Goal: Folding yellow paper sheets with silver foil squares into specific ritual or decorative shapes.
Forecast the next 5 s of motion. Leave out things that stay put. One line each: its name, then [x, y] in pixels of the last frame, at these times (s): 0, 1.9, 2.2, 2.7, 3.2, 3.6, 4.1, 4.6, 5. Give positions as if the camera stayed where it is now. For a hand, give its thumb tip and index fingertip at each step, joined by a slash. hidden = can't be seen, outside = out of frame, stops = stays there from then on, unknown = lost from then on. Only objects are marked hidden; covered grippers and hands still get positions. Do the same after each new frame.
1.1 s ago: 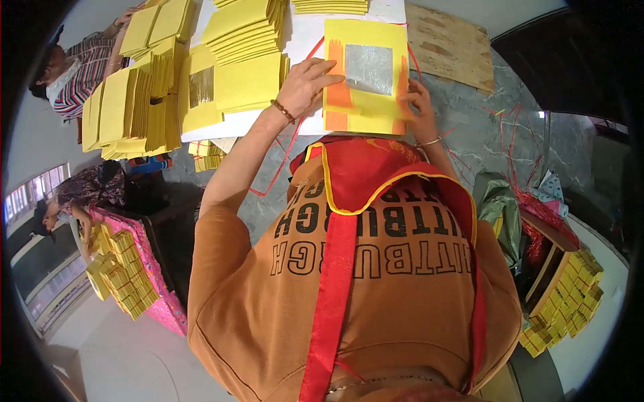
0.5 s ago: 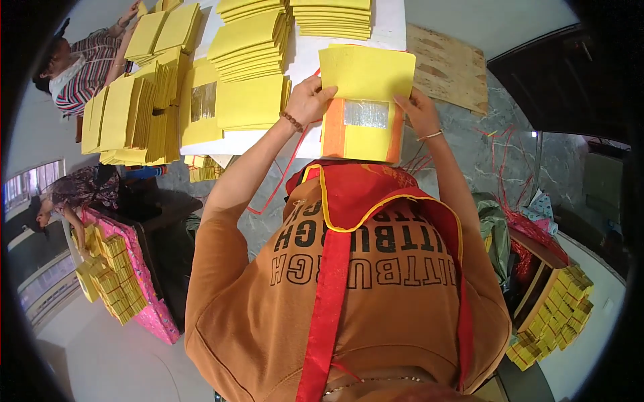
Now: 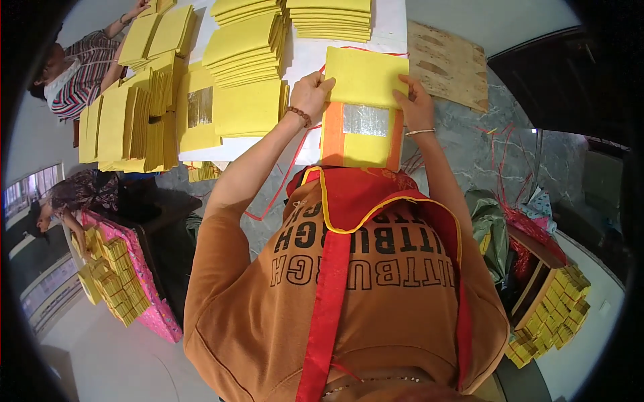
yellow paper sheets with silver foil: [366, 77] [257, 100] [256, 106] [253, 107] stops
yellow paper sheets with silver foil: [364, 129] [364, 129] [364, 129] [364, 129] [362, 122] [363, 120] stops
left hand: [332, 81]/[326, 92] [247, 110]/[257, 89] [252, 126]/[260, 103] [252, 134]/[260, 98] [339, 163]/[349, 151] [343, 147]/[343, 142] [343, 143]/[342, 141] [343, 138]/[342, 138] [334, 146]/[345, 129]
right hand: [393, 92]/[397, 78] [386, 114]/[413, 85] [386, 114]/[405, 88] [389, 129]/[402, 104] [382, 133]/[390, 115] [387, 127]/[389, 115] [390, 124]/[390, 115] [389, 151]/[393, 117] [391, 140]/[391, 117]

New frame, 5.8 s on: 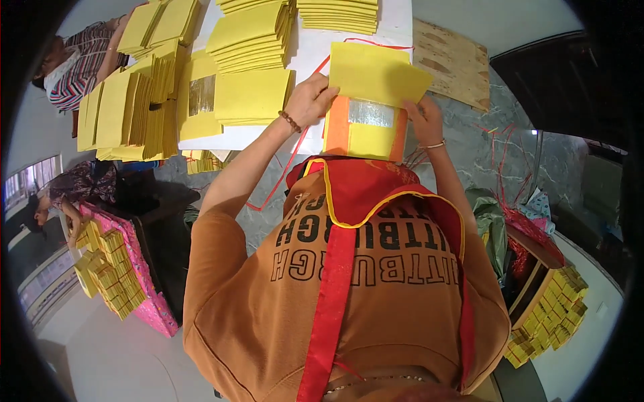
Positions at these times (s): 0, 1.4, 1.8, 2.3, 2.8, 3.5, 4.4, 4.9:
yellow paper sheets with silver foil: [374, 76] [371, 73] [370, 74] [371, 72] [328, 71] [255, 93] [250, 93] [250, 93]
yellow paper sheets with silver foil: [368, 123] [368, 123] [368, 123] [368, 123] [368, 123] [368, 123] [367, 106] [371, 108]
left hand: [335, 93]/[336, 87] [378, 109]/[378, 75] [370, 111]/[374, 81] [364, 98]/[377, 76] [313, 87]/[327, 65] [258, 119]/[255, 92] [337, 154]/[349, 129] [344, 139]/[346, 133]
right hand: [404, 102]/[403, 92] [396, 82]/[407, 76] [394, 94]/[398, 85] [403, 94]/[401, 84] [428, 95]/[424, 82] [416, 101]/[410, 93] [389, 121]/[395, 104] [392, 119]/[396, 103]

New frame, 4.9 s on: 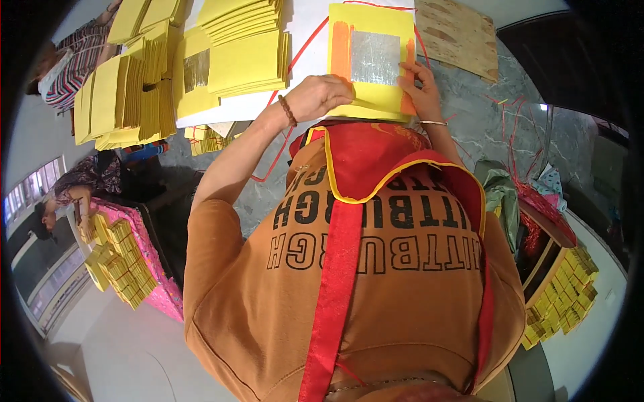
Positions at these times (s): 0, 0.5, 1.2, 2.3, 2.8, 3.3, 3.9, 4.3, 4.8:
yellow paper sheets with silver foil: [373, 60] [373, 54] [375, 55] [374, 49] [372, 28] stops
left hand: [347, 100]/[350, 94] [346, 93]/[346, 94] [347, 91]/[344, 94] [334, 66]/[344, 57] [339, 38]/[334, 31] [337, 37]/[320, 21] [377, 75]/[376, 42] [374, 73]/[375, 41] [366, 46]/[374, 29]
right hand: [398, 80]/[402, 64] [409, 73]/[402, 65] [419, 79]/[408, 69] [401, 77]/[400, 64] [400, 44]/[404, 28] [398, 43]/[404, 29] [388, 51]/[401, 36] [408, 54]/[407, 43] [408, 53]/[424, 37]

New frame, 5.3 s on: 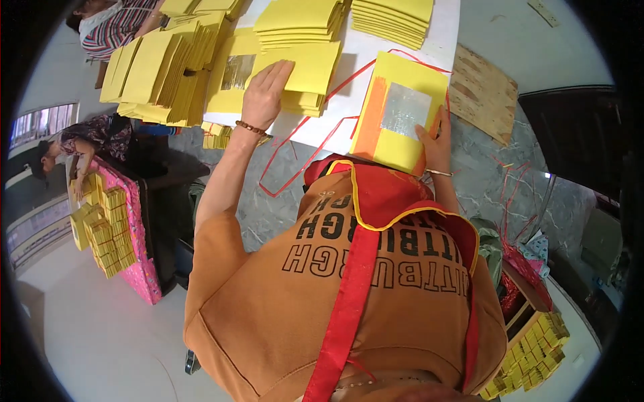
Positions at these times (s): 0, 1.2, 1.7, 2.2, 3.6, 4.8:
yellow paper sheets with silver foil: [296, 67] [288, 78] stops
yellow paper sheets with silver foil: [404, 111] [404, 111] [403, 120] [406, 117] [406, 112] [409, 92]
left hand: [278, 84]/[291, 64] [295, 111]/[304, 75] [366, 156]/[376, 146] [365, 140]/[365, 137] [370, 136]/[365, 136] [377, 97]/[376, 98]
right hand: [417, 129]/[440, 107] [422, 128]/[434, 111] [416, 127]/[428, 109] [427, 120]/[427, 108] [422, 150]/[421, 136] [426, 117]/[435, 103]

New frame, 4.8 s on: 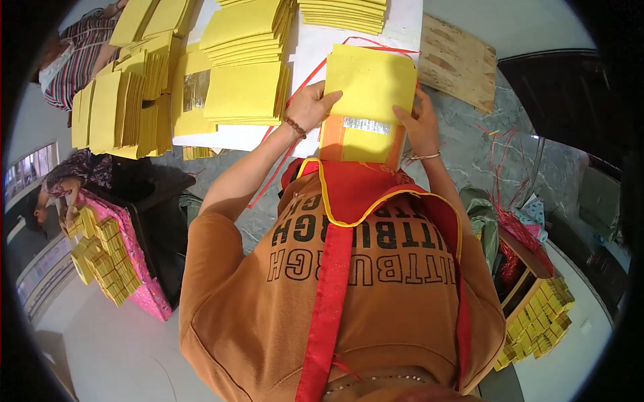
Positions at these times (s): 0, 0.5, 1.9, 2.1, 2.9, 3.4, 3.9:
yellow paper sheets with silver foil: [370, 87] [368, 85] [347, 82] [253, 81] [249, 89] [241, 88] [241, 88]
left hand: [341, 94]/[340, 93] [340, 87]/[335, 82] [335, 96]/[353, 74] [235, 94]/[251, 71] [240, 116]/[253, 85] [335, 158]/[351, 143] [340, 137]/[341, 133]
right hand: [396, 107]/[405, 90] [395, 102]/[407, 89] [430, 106]/[430, 91] [416, 109]/[416, 94] [389, 126]/[392, 113] [386, 123]/[390, 111] [407, 114]/[392, 111]

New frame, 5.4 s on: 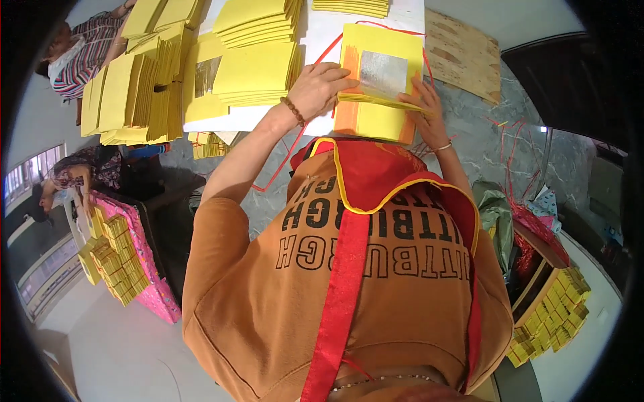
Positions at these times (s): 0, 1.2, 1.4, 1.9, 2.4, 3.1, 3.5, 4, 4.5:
yellow paper sheets with silver foil: [381, 72] [377, 82] [378, 83] [378, 83] [375, 85] [257, 65] [259, 71] [252, 67] [252, 67]
left hand: [335, 94]/[354, 82] [343, 85]/[333, 70] [344, 85]/[333, 61] [378, 126]/[387, 94] [366, 110]/[385, 88] [236, 81]/[254, 60] [244, 95]/[259, 70] [319, 114]/[338, 90] [354, 121]/[357, 115]
right hand: [408, 109]/[402, 93] [403, 93]/[411, 78] [404, 95]/[411, 82] [396, 99]/[412, 85] [410, 107]/[411, 94] [422, 99]/[425, 86] [412, 101]/[421, 87] [396, 108]/[401, 95] [415, 96]/[403, 95]

